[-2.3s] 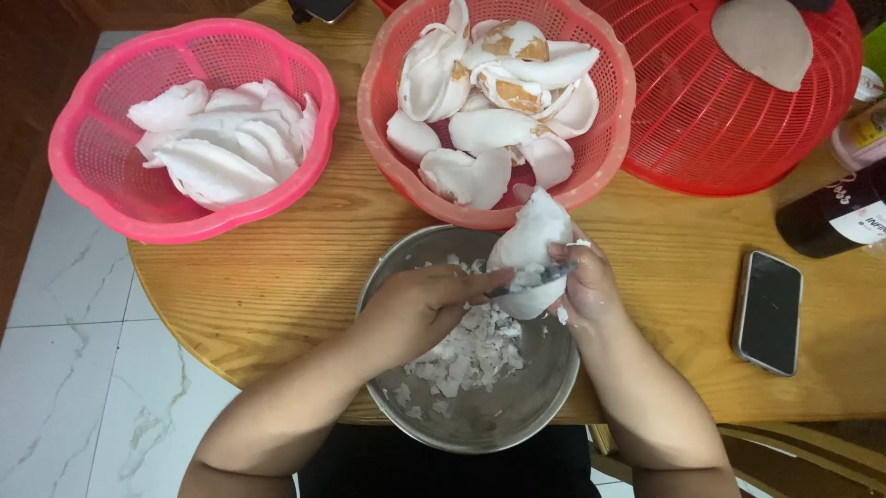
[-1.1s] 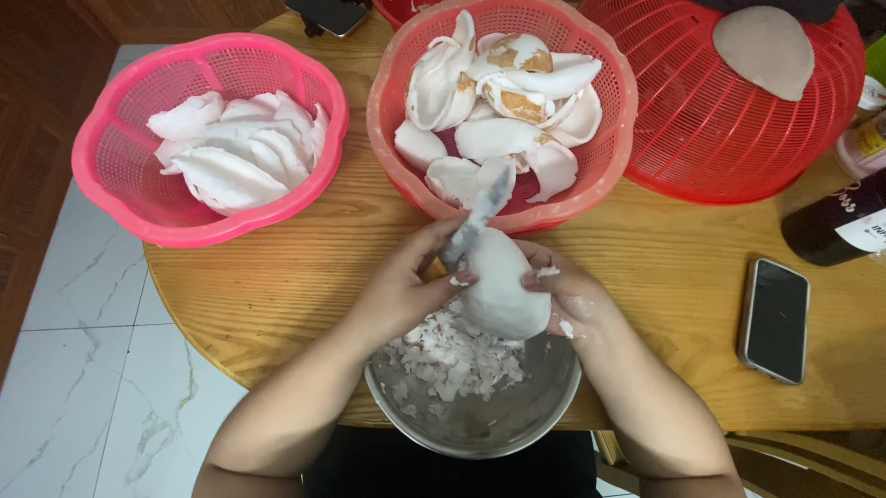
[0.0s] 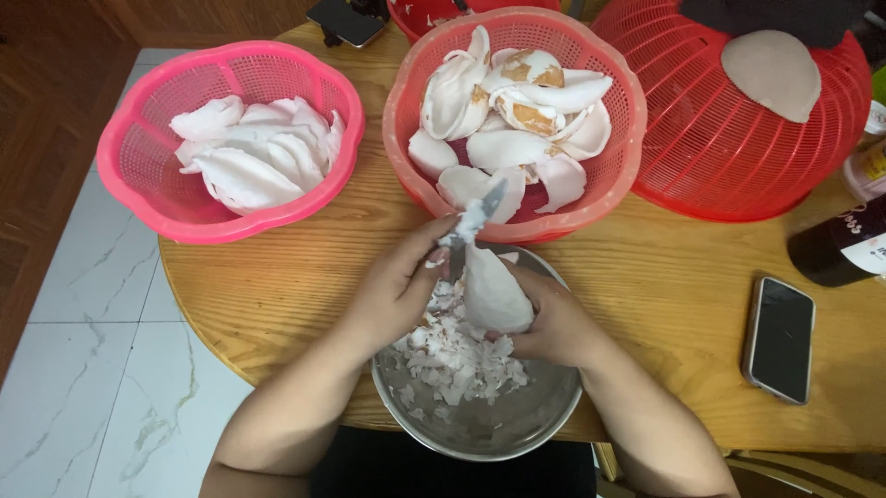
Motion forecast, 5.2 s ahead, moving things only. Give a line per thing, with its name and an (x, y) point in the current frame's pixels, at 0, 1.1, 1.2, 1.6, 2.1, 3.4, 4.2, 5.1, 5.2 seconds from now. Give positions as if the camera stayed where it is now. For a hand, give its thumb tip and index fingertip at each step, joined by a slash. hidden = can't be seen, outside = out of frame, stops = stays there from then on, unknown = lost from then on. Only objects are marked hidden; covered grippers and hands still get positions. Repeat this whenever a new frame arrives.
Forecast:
small knife with yellow handle: (464, 231) (486, 259) (488, 259) (489, 263) (496, 271) (495, 265) (505, 295) (465, 273) (467, 272)
curved white coconut piece: (494, 290) (500, 293) (501, 294) (501, 289) (507, 281) (512, 275) (511, 265) (522, 250) (522, 250)
left hand: (444, 246)/(462, 210) (468, 273)/(491, 239) (472, 272)/(494, 238) (470, 278)/(493, 247) (473, 284)/(502, 255) (462, 280)/(495, 248) (472, 296)/(509, 277) (482, 281)/(446, 279) (483, 294)/(448, 278)
right hand: (483, 339)/(478, 264) (489, 332)/(484, 278) (492, 327)/(483, 279) (494, 325)/(490, 280) (506, 320)/(497, 275) (498, 316)/(498, 254) (499, 316)/(499, 251) (505, 290)/(511, 233) (504, 293)/(509, 233)

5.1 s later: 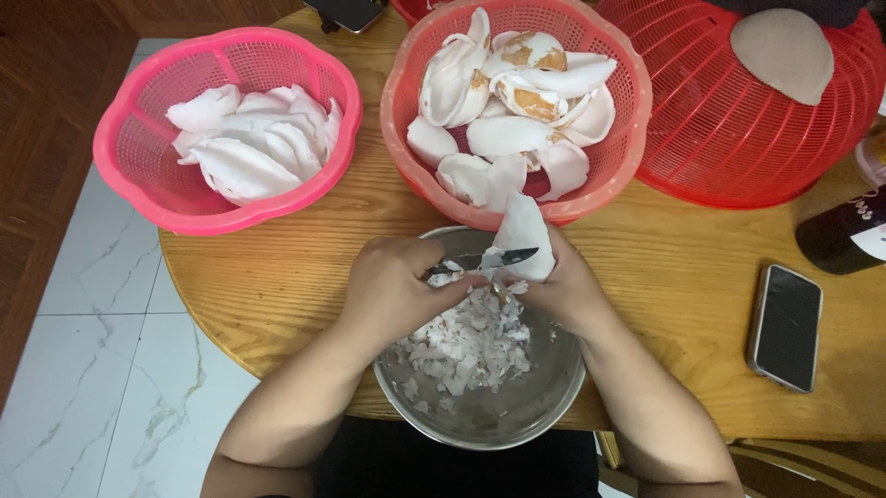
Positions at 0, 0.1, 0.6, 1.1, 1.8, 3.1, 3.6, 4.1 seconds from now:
small knife with yellow handle: (464, 264) (466, 264) (464, 279) (480, 258) (479, 240) (489, 253) (491, 260) (486, 243)
curved white coconut piece: (523, 241) (523, 240) (518, 244) (507, 260) (503, 269) stops
left hand: (481, 273)/(445, 271) (482, 286)/(447, 270) (484, 292)/(433, 291) (470, 279)/(480, 238) (460, 260)/(457, 244) (471, 265)/(472, 250) (473, 269)/(477, 254) (470, 254)/(472, 239)
right hand: (506, 282)/(511, 223) (504, 284)/(510, 223) (502, 289)/(503, 225) (501, 305)/(497, 250) (491, 303)/(492, 232) (501, 301)/(496, 278) (492, 299)/(488, 270) (491, 304)/(491, 242)

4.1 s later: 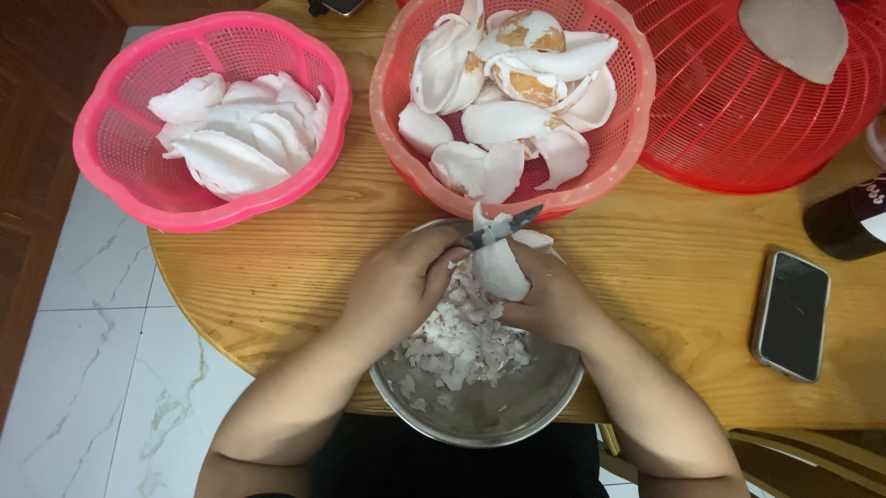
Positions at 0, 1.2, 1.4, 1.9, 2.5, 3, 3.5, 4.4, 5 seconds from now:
small knife with yellow handle: (479, 238) (489, 253) (498, 268) (491, 255) (493, 260) (497, 266) stops
left hand: (463, 250)/(465, 234) (471, 262)/(473, 249) (475, 274)/(480, 263) (471, 263)/(474, 250) (469, 267)/(481, 254) (470, 272)/(482, 257) (469, 276)/(483, 262) (475, 274)/(480, 260) (470, 281)/(483, 268)
right hand: (487, 300)/(486, 235) (496, 293)/(492, 265) (486, 283)/(487, 237) (498, 295)/(490, 250) (493, 295)/(483, 247) (487, 293)/(473, 250) (489, 292)/(475, 254) (490, 294)/(475, 245) (490, 289)/(482, 236)

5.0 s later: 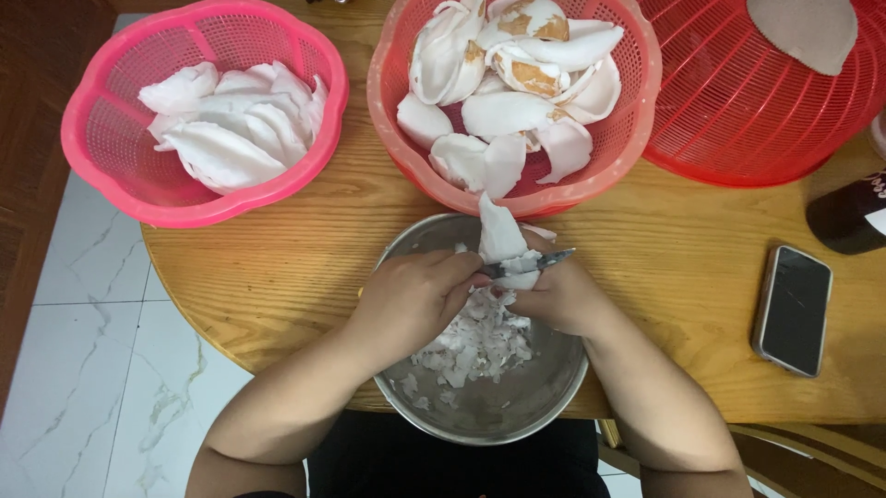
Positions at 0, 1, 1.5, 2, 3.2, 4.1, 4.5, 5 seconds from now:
small knife with yellow handle: (501, 268) (490, 253) (483, 239) (489, 249) (500, 265) (470, 275) (456, 272) (460, 268)
curved white coconut piece: (505, 242) (503, 259) (501, 257) (499, 260) (498, 245) (513, 236) stops
left hand: (471, 278)/(484, 264) (471, 262)/(474, 250) (460, 256)/(466, 242) (470, 260)/(471, 244) (472, 274)/(483, 262) (450, 264)/(432, 280) (466, 271)/(424, 277) (474, 288)/(430, 274)
right hand: (491, 286)/(483, 231) (493, 307)/(482, 258) (487, 296)/(484, 254) (495, 291)/(502, 280) (475, 280)/(472, 249) (500, 280)/(498, 251) (500, 280)/(498, 248) (494, 280)/(492, 247)

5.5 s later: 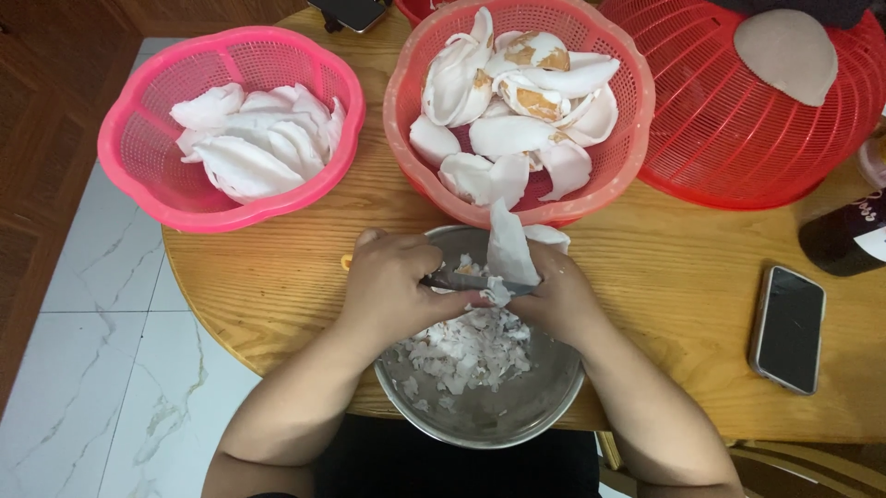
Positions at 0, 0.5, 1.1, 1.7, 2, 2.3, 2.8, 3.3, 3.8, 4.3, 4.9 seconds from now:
small knife with yellow handle: (461, 281) (471, 239) (470, 244) (488, 266) (476, 246) (491, 268) (481, 261) (476, 266) (476, 264) (468, 301) (444, 284)
curved white coconut piece: (512, 248) (515, 255) (503, 265) (509, 248) (507, 257) (507, 243) (515, 242) (515, 241) (512, 242) (482, 277) (488, 288)
left hand: (479, 298)/(431, 284) (461, 276)/(450, 241) (449, 255)/(459, 239) (473, 269)/(471, 261) (459, 255)/(460, 244) (473, 270)/(476, 263) (467, 264)/(466, 254) (460, 268)/(461, 259) (461, 264)/(466, 257) (456, 311)/(478, 282) (452, 300)/(470, 272)
right hand: (495, 289)/(498, 256) (503, 286)/(503, 255) (498, 302)/(489, 280) (502, 297)/(493, 254) (500, 297)/(496, 251) (504, 289)/(500, 241) (502, 279)/(499, 263) (504, 275)/(500, 254) (502, 277)/(497, 258) (490, 328)/(474, 306) (483, 337)/(477, 305)

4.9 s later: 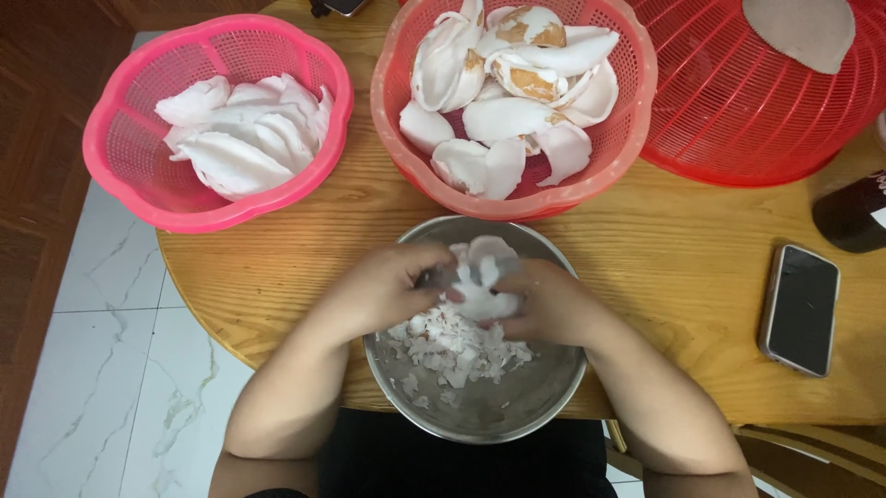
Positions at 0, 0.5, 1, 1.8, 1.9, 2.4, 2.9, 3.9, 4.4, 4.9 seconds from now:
small knife with yellow handle: (438, 277) (477, 238) (489, 247) (495, 263) (492, 246) (496, 246) (499, 257) (500, 250) (508, 265) (485, 233)
curved white coconut piece: (483, 279) (492, 268) (489, 272) (495, 259) (492, 266) (493, 267) (495, 257) (499, 258) (495, 247) (494, 263)
left hand: (446, 293)/(464, 264) (440, 255)/(479, 223) (451, 258)/(488, 234) (460, 267)/(490, 257) (457, 255)/(488, 235) (459, 255)/(484, 246) (465, 262)/(490, 252) (466, 259)/(487, 254) (475, 270)/(508, 260) (450, 249)/(487, 217)
right hand: (480, 330)/(473, 297) (482, 294)/(475, 255) (475, 298)/(468, 264) (478, 289)/(489, 257) (485, 289)/(486, 263) (483, 292)/(484, 267) (474, 277)/(479, 254) (478, 277)/(486, 269) (483, 285)/(481, 248) (482, 288)/(479, 255)

